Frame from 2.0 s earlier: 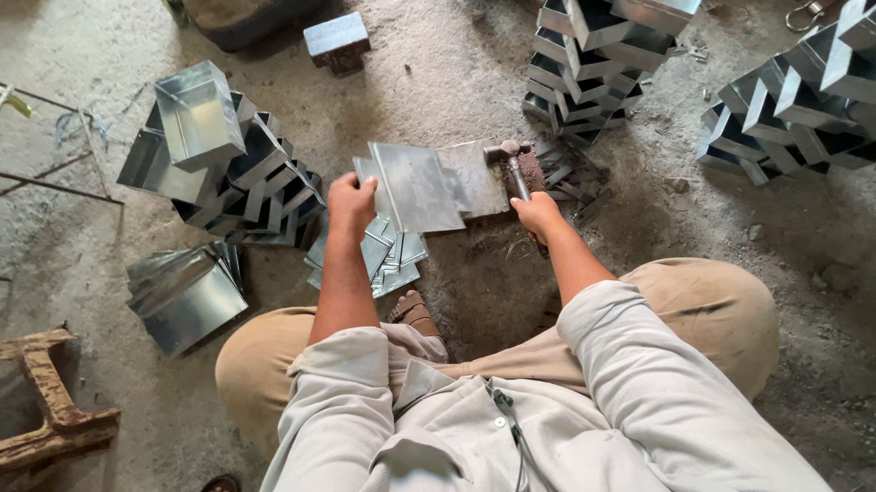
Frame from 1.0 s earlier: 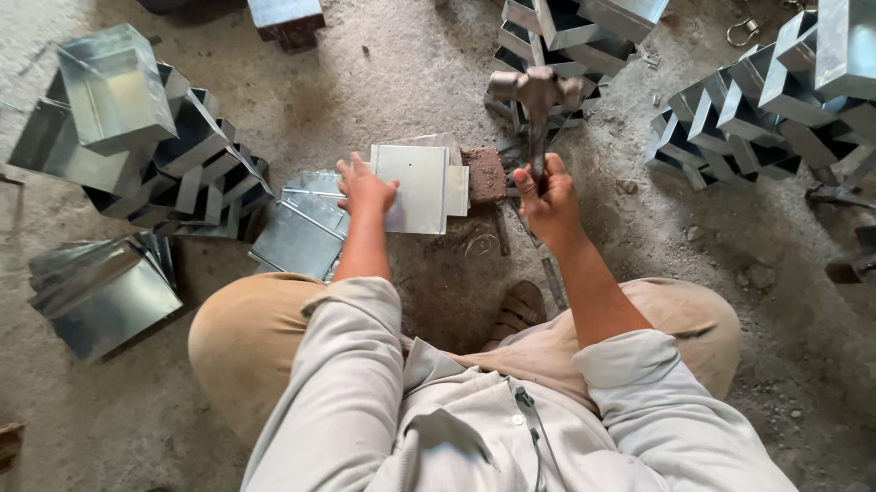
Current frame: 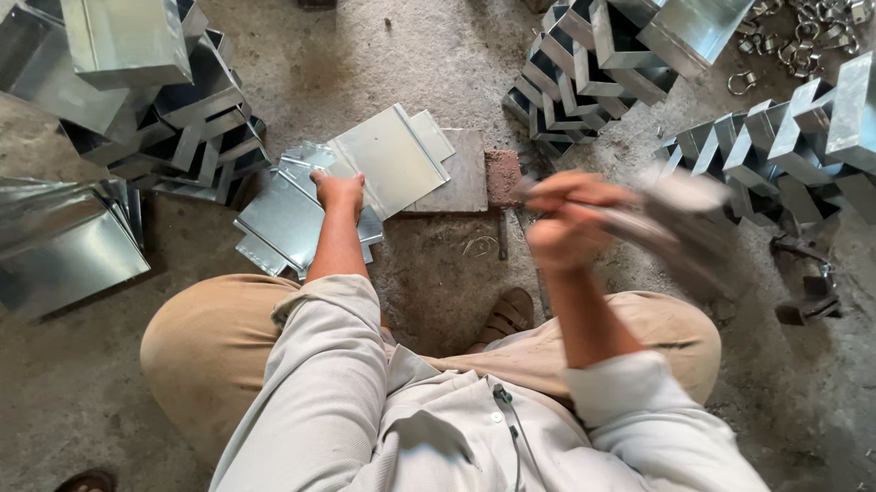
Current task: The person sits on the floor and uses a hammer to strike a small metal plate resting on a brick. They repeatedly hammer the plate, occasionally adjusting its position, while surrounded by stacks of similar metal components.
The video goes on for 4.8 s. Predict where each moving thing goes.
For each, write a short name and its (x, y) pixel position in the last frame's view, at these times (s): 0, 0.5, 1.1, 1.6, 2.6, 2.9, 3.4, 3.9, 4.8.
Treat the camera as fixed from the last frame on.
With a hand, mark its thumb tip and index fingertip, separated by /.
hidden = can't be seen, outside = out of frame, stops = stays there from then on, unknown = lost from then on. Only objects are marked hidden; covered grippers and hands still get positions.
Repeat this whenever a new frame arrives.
ball-peen hammer: (643, 221) (660, 160) (631, 140) (598, 116) (494, 151) (630, 178) (636, 118) (540, 105) (467, 188)
left hand: (362, 179)/(310, 176) (364, 177)/(318, 173) (366, 175)/(316, 168) (366, 177)/(318, 172) (362, 175)/(316, 168) (378, 187)/(321, 174) (378, 187)/(325, 169) stops
right hand: (587, 215)/(588, 190) (592, 186)/(585, 173) (567, 176)/(559, 181) (557, 152)/(555, 160) (494, 184)/(502, 186) (560, 180)/(560, 175) (568, 163)/(567, 166) (520, 165)/(523, 170) (475, 213)/(483, 215)

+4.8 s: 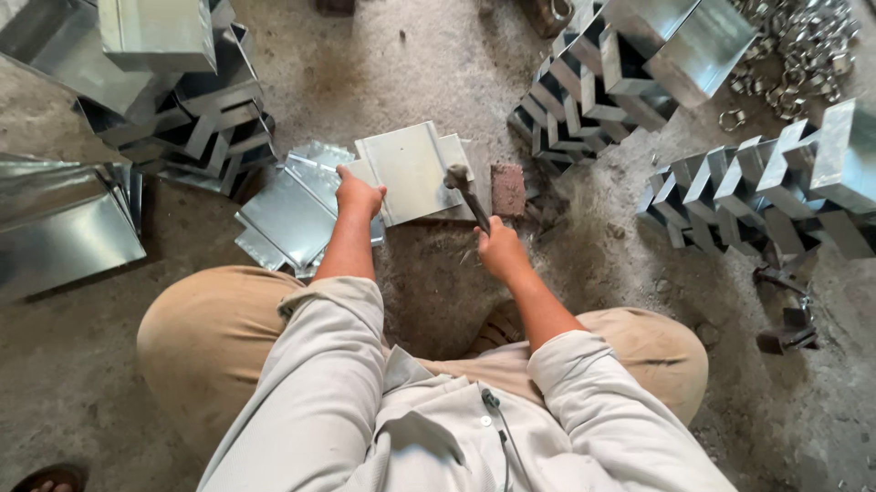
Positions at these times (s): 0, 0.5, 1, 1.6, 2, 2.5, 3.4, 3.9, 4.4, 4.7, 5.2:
ball-peen hammer: (469, 198) (528, 189) (653, 221) (640, 220) (539, 126) (512, 145) (678, 172) (641, 143) (577, 118) (472, 180) (520, 170)
tabbed sheet metal plate: (408, 174) (411, 179) (418, 181) (419, 184) (420, 186) (418, 180) (419, 186) stops
right hand: (476, 223)/(483, 225) (493, 209)/(499, 206) (561, 200)/(563, 191) (551, 205)/(552, 201) (524, 184)/(525, 188) (508, 192)/(516, 192) (634, 199)/(612, 169) (592, 194)/(569, 175) (559, 175)/(539, 173) (476, 195)/(481, 203) (498, 193)/(496, 195)

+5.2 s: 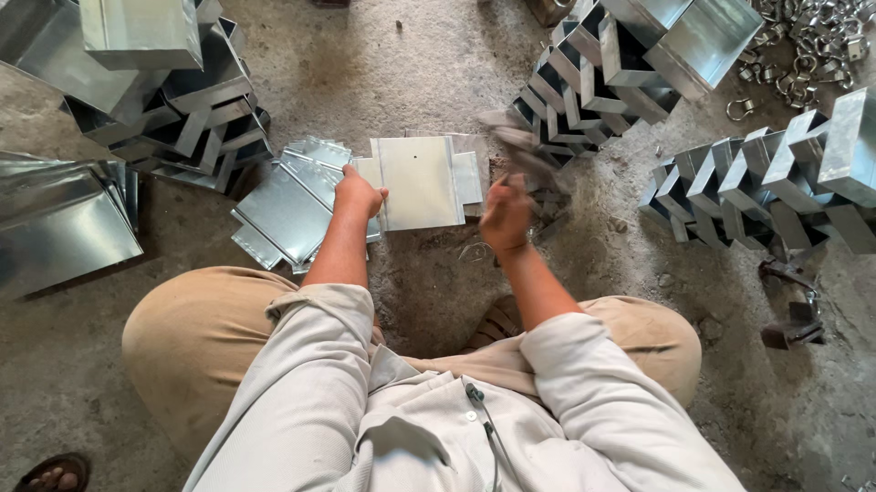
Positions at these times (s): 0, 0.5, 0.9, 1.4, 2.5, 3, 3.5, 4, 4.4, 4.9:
ball-peen hammer: (517, 161) (570, 173) (542, 88) (495, 118) (480, 123) (461, 149) (465, 154) (466, 172) (492, 152) (470, 183)
left hand: (385, 195)/(341, 171) (384, 197)/(339, 169) (382, 197)/(340, 173) (380, 196)/(342, 174) (378, 197)/(339, 172) (375, 198)/(337, 175) (378, 199)/(337, 176) (382, 193)/(342, 175) (379, 190)/(336, 172) (373, 181)/(335, 165)
right hand: (496, 185)/(494, 187) (535, 192)/(526, 177) (526, 150)/(519, 165) (496, 157)/(502, 172) (483, 154)/(491, 161) (473, 180)/(483, 176) (474, 180)/(477, 176) (478, 191)/(482, 190) (489, 187)/(492, 179) (481, 208)/(486, 202)

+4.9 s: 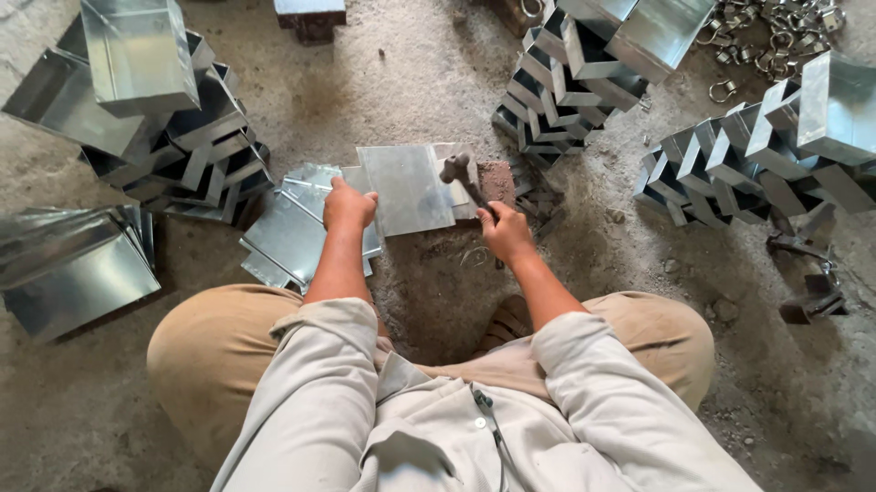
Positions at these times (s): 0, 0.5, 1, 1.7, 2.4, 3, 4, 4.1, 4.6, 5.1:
ball-peen hammer: (468, 186) (488, 141) (476, 166) (477, 191) (552, 156) (537, 142) (512, 189) (477, 202) (500, 182) (533, 180)
tabbed sheet metal plate: (405, 189) (400, 183) (399, 176) (396, 177) (427, 179) (415, 182) (406, 176) (404, 175) (408, 177) (410, 181)
left hand: (375, 195)/(337, 184) (369, 191)/(328, 172) (368, 181)/(332, 167) (366, 179)/(331, 167) (373, 191)/(384, 176) (383, 191)/(362, 190) (381, 192)/(343, 187) (381, 193)/(342, 188) (393, 203)/(346, 160) (392, 209)/(368, 170)
right hand: (482, 209)/(486, 203) (486, 173)/(492, 163) (482, 193)/(485, 189) (487, 212)/(493, 207) (536, 175)/(535, 190) (523, 172)/(530, 175) (517, 197)/(496, 212) (486, 226)/(497, 220) (493, 202)/(496, 193) (503, 196)/(508, 196)

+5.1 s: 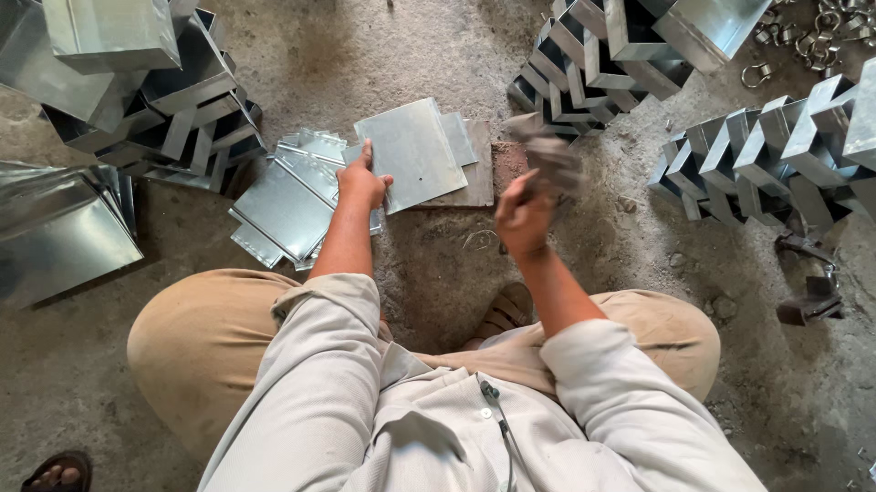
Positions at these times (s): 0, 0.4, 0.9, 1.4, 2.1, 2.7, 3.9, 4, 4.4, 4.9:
ball-peen hammer: (542, 164) (608, 126) (575, 119) (569, 119) (599, 169) (557, 158) (467, 160) (480, 139) (482, 152) (499, 145)
tabbed sheet metal plate: (409, 156) (410, 160) (415, 160) (419, 169) stops
left hand: (389, 184)/(365, 142) (387, 187)/(367, 144) (391, 186)/(374, 146) (392, 190)/(378, 148) (390, 195)/(379, 154) stops
right hand: (509, 180)/(514, 180) (559, 158)/(561, 160) (532, 163)/(539, 156) (533, 161)/(537, 161) (531, 170)/(537, 166) (512, 164)/(516, 162) (489, 192)/(494, 176) (492, 186)/(498, 168) (491, 180)/(499, 167) (478, 175)/(500, 159)

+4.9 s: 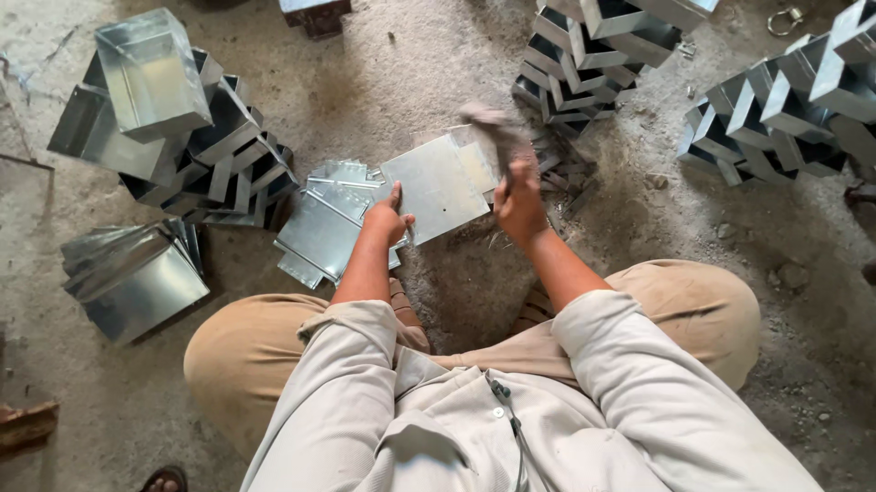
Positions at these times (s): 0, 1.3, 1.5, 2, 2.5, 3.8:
ball-peen hammer: (504, 148) (472, 131) (470, 128) (504, 92) (482, 163) (492, 178)
tabbed sheet metal plate: (435, 189) (430, 194) (431, 197) (391, 171) (395, 167) (372, 169)
left hand: (410, 220)/(397, 181) (406, 229)/(390, 188) (408, 228)/(391, 188) (379, 210)/(349, 179) (382, 206)/(354, 174) (346, 173)/(347, 168)
right hand: (489, 181)/(507, 161) (491, 180)/(494, 164) (483, 173)/(489, 155) (509, 150)/(514, 140) (503, 201)/(506, 186) (490, 210)/(510, 212)

